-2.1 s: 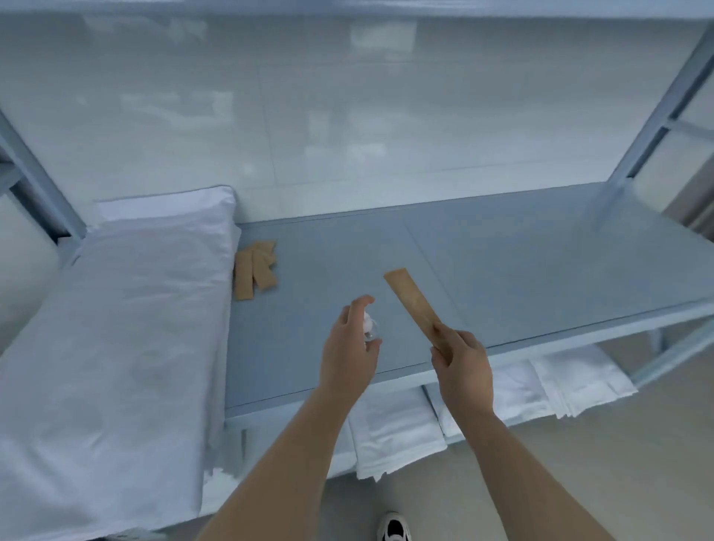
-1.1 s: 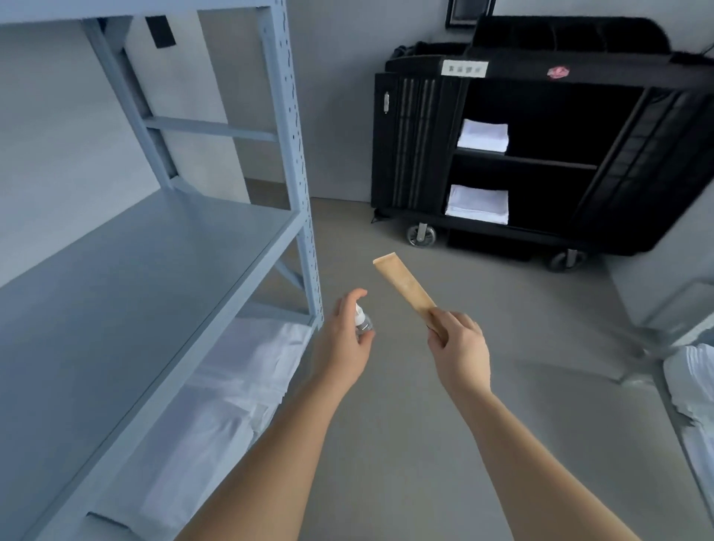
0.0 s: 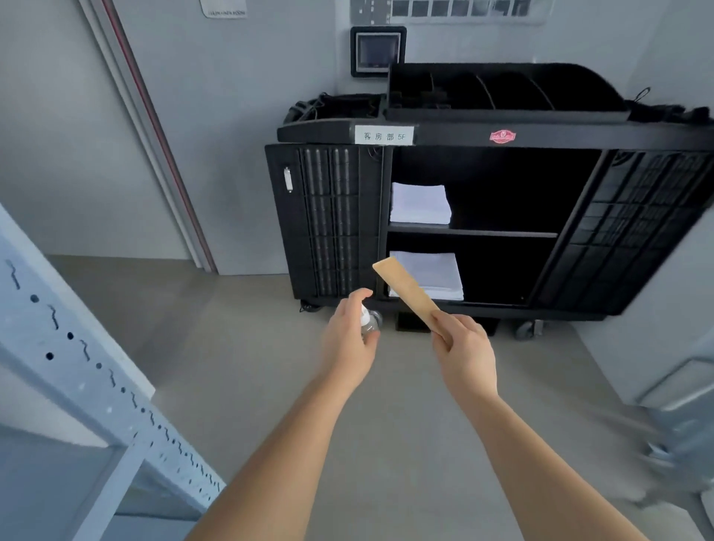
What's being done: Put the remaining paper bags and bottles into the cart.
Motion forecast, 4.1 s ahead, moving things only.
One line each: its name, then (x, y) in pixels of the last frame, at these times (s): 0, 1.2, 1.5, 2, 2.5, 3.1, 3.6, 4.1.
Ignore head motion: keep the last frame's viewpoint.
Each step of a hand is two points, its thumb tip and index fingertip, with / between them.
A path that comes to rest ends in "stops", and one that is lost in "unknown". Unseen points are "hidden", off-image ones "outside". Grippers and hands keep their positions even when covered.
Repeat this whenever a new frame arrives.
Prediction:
small clear bottle with white cap: (368, 319) (436, 115) (442, 85) (463, 96) (468, 112) (471, 112) (478, 113) (479, 113)
long brown paper packet: (409, 293) (465, 108) (468, 87) (488, 78) (494, 80) (494, 81) (494, 82) (483, 69)
left hand: (372, 332)/(371, 294) (441, 120)/(440, 96) (448, 94)/(445, 64) (466, 104)/(469, 86) (467, 119)/(476, 101) (470, 111)/(476, 100) (478, 111)/(485, 100) (467, 75)/(472, 61)
right hand: (442, 335)/(430, 315) (480, 129)/(477, 120) (482, 104)/(479, 95) (500, 95)/(501, 85) (505, 99)/(505, 88) (505, 99)/(506, 89) (505, 98)/(505, 89) (497, 86)/(494, 75)

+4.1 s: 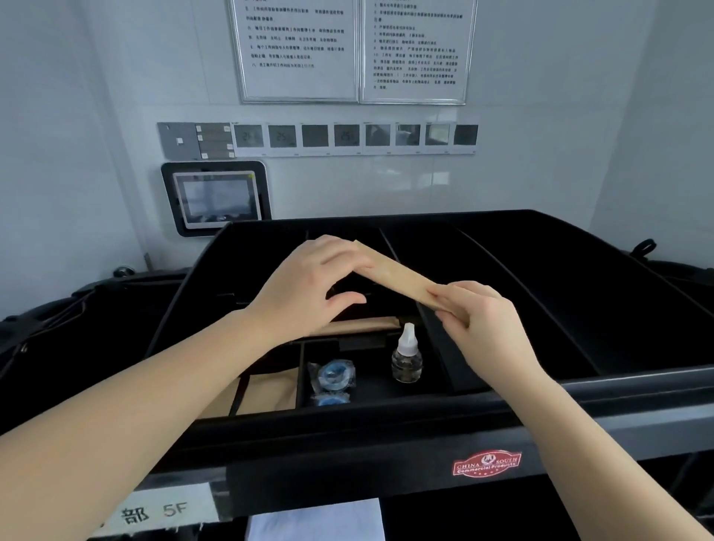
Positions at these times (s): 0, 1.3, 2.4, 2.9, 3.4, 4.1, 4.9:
long brown paper packet: (398, 279) (343, 319) (338, 319) (341, 332) (341, 332) hidden hidden
left hand: (362, 295)/(368, 260) (313, 320)/(317, 323) (302, 325)/(313, 305) (322, 317)/(320, 285) (520, 482)/(491, 387) unknown
right hand: (443, 311)/(429, 285) (375, 307)/(372, 315) (379, 306)/(354, 308) (386, 295)/(379, 277) (560, 472)/(560, 412) unknown

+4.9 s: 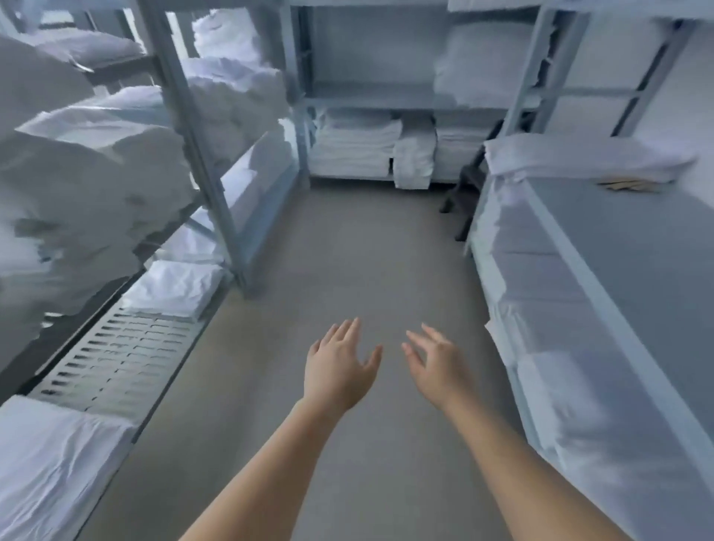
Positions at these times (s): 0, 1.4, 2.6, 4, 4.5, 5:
short narrow brown paper packet: (617, 182) (617, 182) (617, 182) (621, 178) (611, 184) (573, 188)
long narrow brown paper packet: (631, 185) (631, 185) (631, 185) (626, 181) (616, 187) (577, 193)
left hand: (377, 341)/(355, 312) (496, 188)/(489, 179) (560, 153)/(566, 148) (617, 192)/(630, 178) (598, 194)/(619, 185) (553, 197)/(576, 191)
right hand: (404, 345)/(407, 333) (512, 200)/(517, 202) (569, 165)/(577, 170) (634, 183)/(638, 183) (621, 188)/(630, 190) (576, 195)/(590, 201)

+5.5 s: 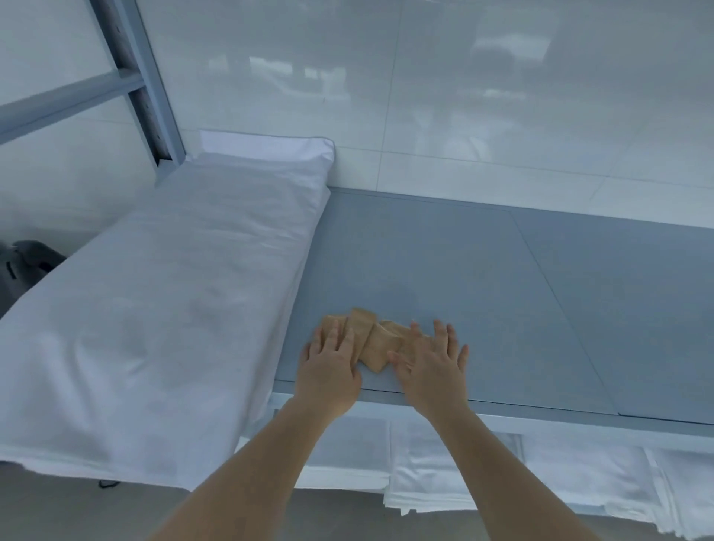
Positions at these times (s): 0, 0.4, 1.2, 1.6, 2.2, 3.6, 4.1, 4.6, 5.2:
square brown paper sachet: (394, 336) (371, 332) (386, 370) (394, 370) (600, 360) hidden hidden hidden hidden
square brown paper sachet with white print: (379, 349) (365, 345) (380, 396) (397, 379) (620, 394) hidden hidden hidden hidden
short narrow brown paper packet: (332, 328) (324, 325) (338, 361) (342, 351) (467, 307) hidden hidden hidden hidden
long narrow brown paper packet: (358, 330) (348, 322) (359, 357) (351, 351) (494, 309) hidden hidden hidden hidden
left hand: (357, 361)/(350, 320) (364, 363)/(351, 321) (318, 408)/(349, 366) (315, 392)/(328, 365) (420, 352)/(437, 321) unknown
right hand: (392, 351)/(412, 321) (362, 357)/(363, 323) (417, 415)/(380, 381) (418, 400)/(411, 373) (576, 377)/(574, 355) unknown

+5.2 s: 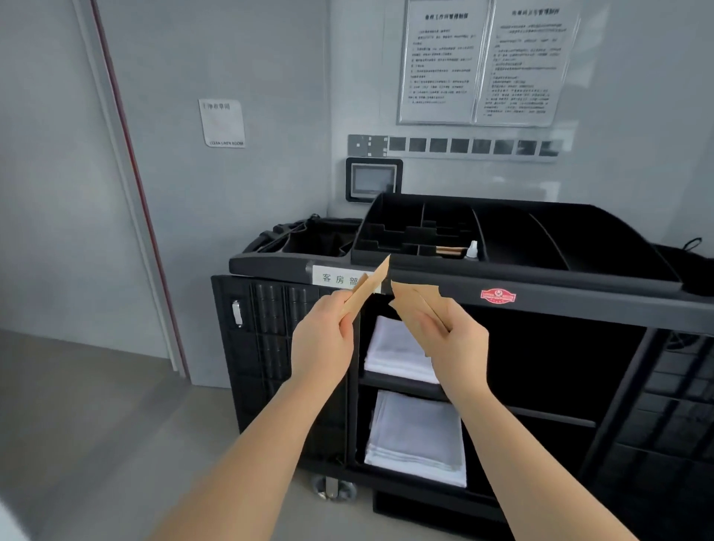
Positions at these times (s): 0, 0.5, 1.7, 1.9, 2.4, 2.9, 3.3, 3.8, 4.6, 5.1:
square brown paper sachet: (421, 301) (396, 240) (398, 197) (399, 200) (396, 206) (375, 251) (373, 264) stops
square brown paper sachet with white print: (414, 318) (388, 247) (382, 208) (381, 211) (365, 210) (358, 208) (359, 207) (374, 209) (395, 214) (398, 238)
short narrow brown paper packet: (357, 287) (349, 223) (361, 197) (361, 201) (351, 199) (346, 198) (346, 197) (358, 199) (380, 202) (379, 205)
long narrow brown paper packet: (367, 289) (356, 227) (372, 190) (374, 191) (361, 192) (356, 190) (357, 188) (373, 190) (383, 215) (369, 213)
left hand: (346, 313)/(352, 294) (344, 242)/(347, 230) (374, 203)/(369, 187) (377, 208)/(369, 191) (359, 207)/(356, 191) (354, 205)/(350, 190) (355, 204)/(353, 188) (370, 207)/(368, 190) (388, 208)/(385, 196) (369, 206)/(371, 197)
right hand: (422, 316)/(427, 330) (394, 246)/(395, 253) (385, 200)/(389, 196) (383, 203)/(389, 198) (395, 203)/(396, 200) (378, 241)/(377, 246) (370, 244)/(367, 249) (384, 217)/(393, 209) (406, 220)/(399, 209) (405, 238)/(400, 234)

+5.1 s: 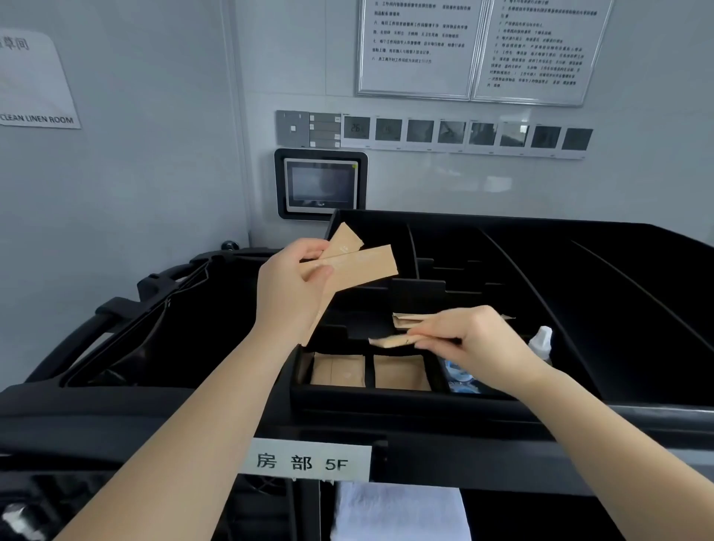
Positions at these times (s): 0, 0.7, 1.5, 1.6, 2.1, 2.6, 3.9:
square brown paper sachet with white print: (398, 339) (405, 370) stops
short narrow brown paper packet: (351, 268) (368, 279) (456, 259) (464, 258) (454, 299) (470, 301) hidden
long narrow brown paper packet: (327, 280) (340, 291) (406, 276) (397, 255) (432, 257) (451, 268) (459, 313)
left hand: (326, 264)/(329, 242) (341, 275)/(347, 251) (405, 281)/(425, 247) (395, 265)/(411, 236) (425, 263)/(433, 256) (441, 272)/(450, 268) (432, 316)/(448, 314)
right hand: (415, 342)/(403, 329) (411, 351)/(404, 332) (470, 271)/(480, 263) (482, 269)/(480, 269) (481, 291)/(470, 297) (483, 269)/(480, 241) (495, 312)/(478, 320)

